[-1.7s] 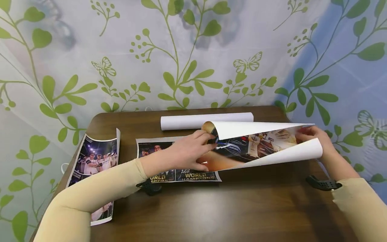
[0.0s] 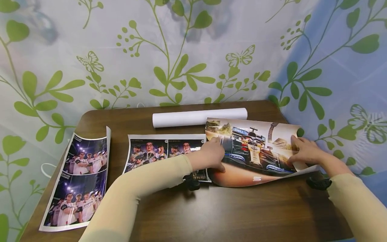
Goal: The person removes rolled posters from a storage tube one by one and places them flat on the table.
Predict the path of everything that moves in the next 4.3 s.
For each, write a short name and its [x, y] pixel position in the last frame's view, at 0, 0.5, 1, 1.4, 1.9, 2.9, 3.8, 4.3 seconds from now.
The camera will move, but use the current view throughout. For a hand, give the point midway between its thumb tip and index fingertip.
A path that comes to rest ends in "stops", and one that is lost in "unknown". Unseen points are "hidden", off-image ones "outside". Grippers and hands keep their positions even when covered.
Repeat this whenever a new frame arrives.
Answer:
left hand: [224, 166] [226, 170] [225, 164] [225, 160] [224, 158] [224, 155] stops
right hand: [294, 149] [291, 150] [290, 152] [289, 162] [292, 162] stops

